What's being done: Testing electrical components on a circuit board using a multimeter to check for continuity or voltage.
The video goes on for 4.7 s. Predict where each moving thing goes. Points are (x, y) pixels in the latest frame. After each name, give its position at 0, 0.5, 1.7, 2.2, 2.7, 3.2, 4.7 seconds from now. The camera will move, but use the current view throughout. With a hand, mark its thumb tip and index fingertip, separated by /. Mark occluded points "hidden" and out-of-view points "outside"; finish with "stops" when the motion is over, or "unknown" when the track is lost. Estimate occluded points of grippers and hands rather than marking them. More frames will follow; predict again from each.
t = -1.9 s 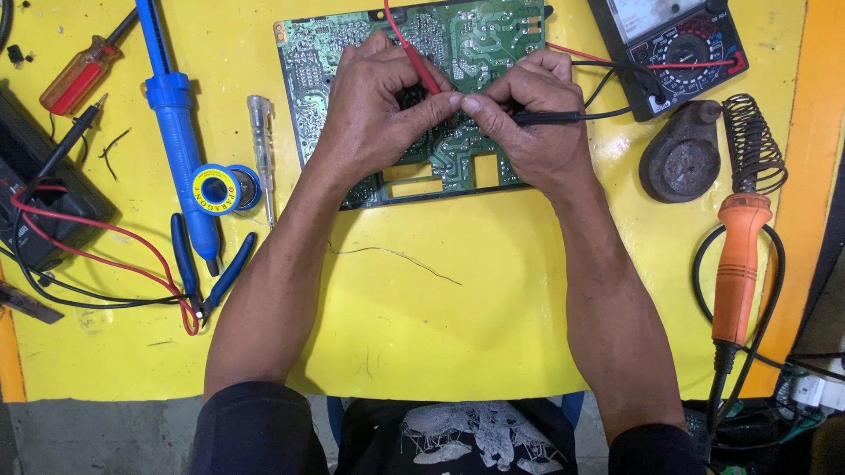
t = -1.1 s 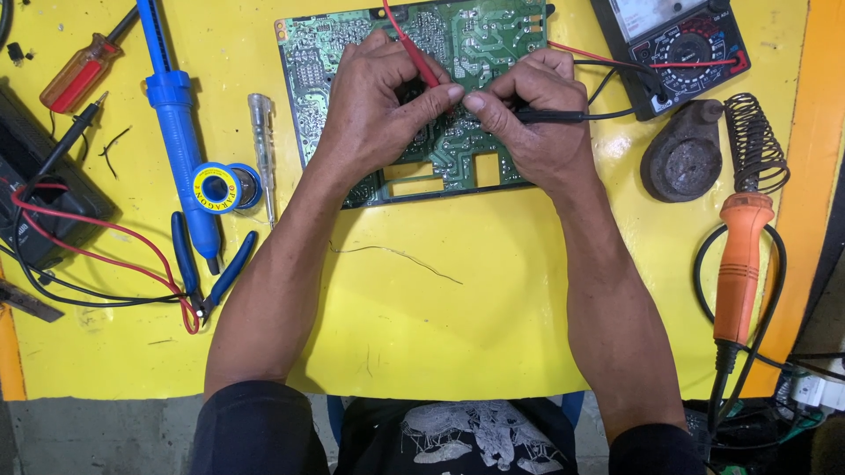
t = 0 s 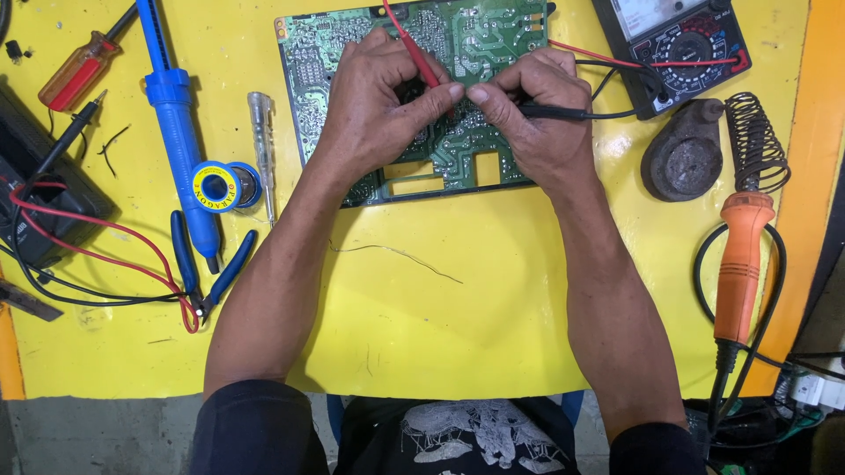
red multimeter probe: (421, 62) (419, 60) (417, 59) (426, 74) (425, 71) (429, 72) (445, 86)
black multimeter probe: (549, 112) (550, 113) (548, 115) (558, 112) (563, 108) stops
left hand: (462, 90)/(444, 93) (461, 80)/(443, 88) (459, 81)/(441, 90) (468, 106)/(446, 108) (467, 99)/(447, 103) (474, 102)/(457, 96) (490, 110)/(472, 106)
right hand: (471, 90)/(496, 104) (471, 91)/(497, 108) (469, 91)/(493, 105) (479, 81)/(506, 104) (491, 68)/(511, 100) (492, 68)/(511, 115) (494, 69)/(516, 112)

